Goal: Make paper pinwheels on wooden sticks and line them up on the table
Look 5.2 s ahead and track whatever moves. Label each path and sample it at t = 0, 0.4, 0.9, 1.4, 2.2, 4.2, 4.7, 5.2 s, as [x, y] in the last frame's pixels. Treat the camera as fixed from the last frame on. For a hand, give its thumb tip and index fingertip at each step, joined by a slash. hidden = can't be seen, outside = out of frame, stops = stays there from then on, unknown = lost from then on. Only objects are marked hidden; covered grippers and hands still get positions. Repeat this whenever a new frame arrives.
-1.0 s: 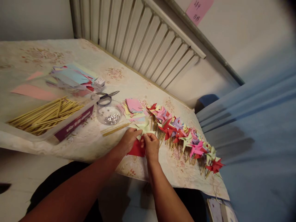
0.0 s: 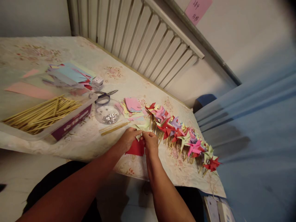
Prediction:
right hand: [143, 131]/[144, 136] [143, 131]/[143, 137] [155, 132]/[157, 131] [145, 132]/[145, 133] [152, 120]/[152, 121] [109, 108]/[107, 109] [148, 137]/[149, 140] [151, 153]/[150, 156]

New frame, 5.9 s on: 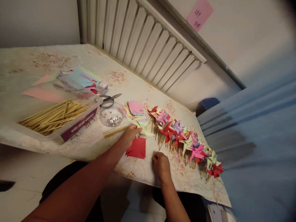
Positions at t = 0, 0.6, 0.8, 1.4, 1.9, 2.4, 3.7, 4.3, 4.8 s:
right hand: [155, 158]/[153, 159] [156, 157]/[154, 159] [157, 148]/[155, 150] [147, 131]/[145, 133] [147, 132]/[145, 134] [147, 132]/[145, 134] [145, 132]/[143, 133] stops

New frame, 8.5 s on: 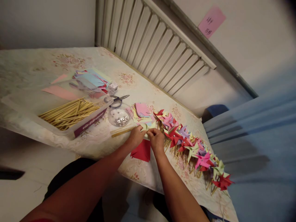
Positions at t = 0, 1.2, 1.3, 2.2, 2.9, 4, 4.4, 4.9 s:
pale green paper pinwheel: [147, 128] [147, 127] [148, 127] [149, 129] [150, 134] [133, 151] [132, 151] [132, 149]
right hand: [148, 132]/[147, 134] [148, 131]/[150, 130] [148, 131]/[150, 131] [148, 132]/[147, 131] [156, 136]/[155, 135] [174, 177]/[170, 175] [175, 182]/[170, 180] [174, 184]/[170, 181]

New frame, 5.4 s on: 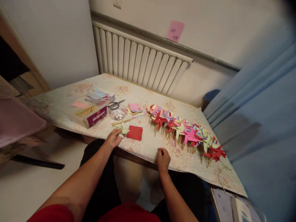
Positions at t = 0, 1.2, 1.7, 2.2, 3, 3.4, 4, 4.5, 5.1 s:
pale green paper pinwheel: [123, 130] [123, 131] [124, 131] [124, 131] [123, 132] [127, 133] [136, 127] [131, 125] [130, 128]
left hand: [123, 129]/[122, 127] [123, 129]/[123, 127] [123, 129]/[123, 127] [123, 129]/[124, 127] [122, 132]/[124, 129] [125, 132]/[128, 129] [135, 126]/[137, 124] [129, 124]/[133, 123] [128, 127]/[133, 126]
right hand: [161, 151]/[157, 150] [125, 141]/[131, 131] [125, 141]/[131, 131] [127, 141]/[132, 133] [133, 139]/[133, 135] [134, 140]/[132, 137] [134, 140]/[132, 136] [135, 139]/[133, 136] [131, 120]/[129, 122]

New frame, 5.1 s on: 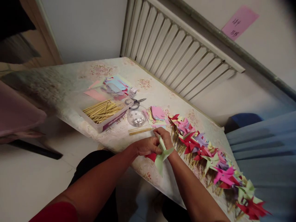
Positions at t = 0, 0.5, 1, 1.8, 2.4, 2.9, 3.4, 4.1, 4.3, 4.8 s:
pale green paper pinwheel: [163, 155] [163, 155] [164, 159] [166, 169] [168, 175] [167, 168] [168, 165] [165, 157] [164, 145] [166, 136]
wooden stick: [141, 132] [141, 132] [140, 138] [142, 140] [143, 134] [144, 131] [145, 131] [150, 127] [165, 130] [183, 135]
left hand: [163, 156]/[165, 150] [162, 154]/[163, 151] [163, 158]/[164, 155] [165, 168]/[168, 165] [166, 173]/[170, 170] [167, 169]/[169, 165] [166, 165]/[168, 161] [164, 157]/[166, 152] [163, 145]/[165, 142] [167, 137]/[168, 133]
right hand: [155, 132]/[153, 133] [144, 130]/[144, 131] [146, 132]/[147, 132] [156, 133]/[155, 135] [158, 134]/[158, 136] [158, 134]/[157, 134] [153, 135]/[154, 135] [161, 132]/[158, 130] [169, 134]/[167, 133] [180, 139]/[181, 145]

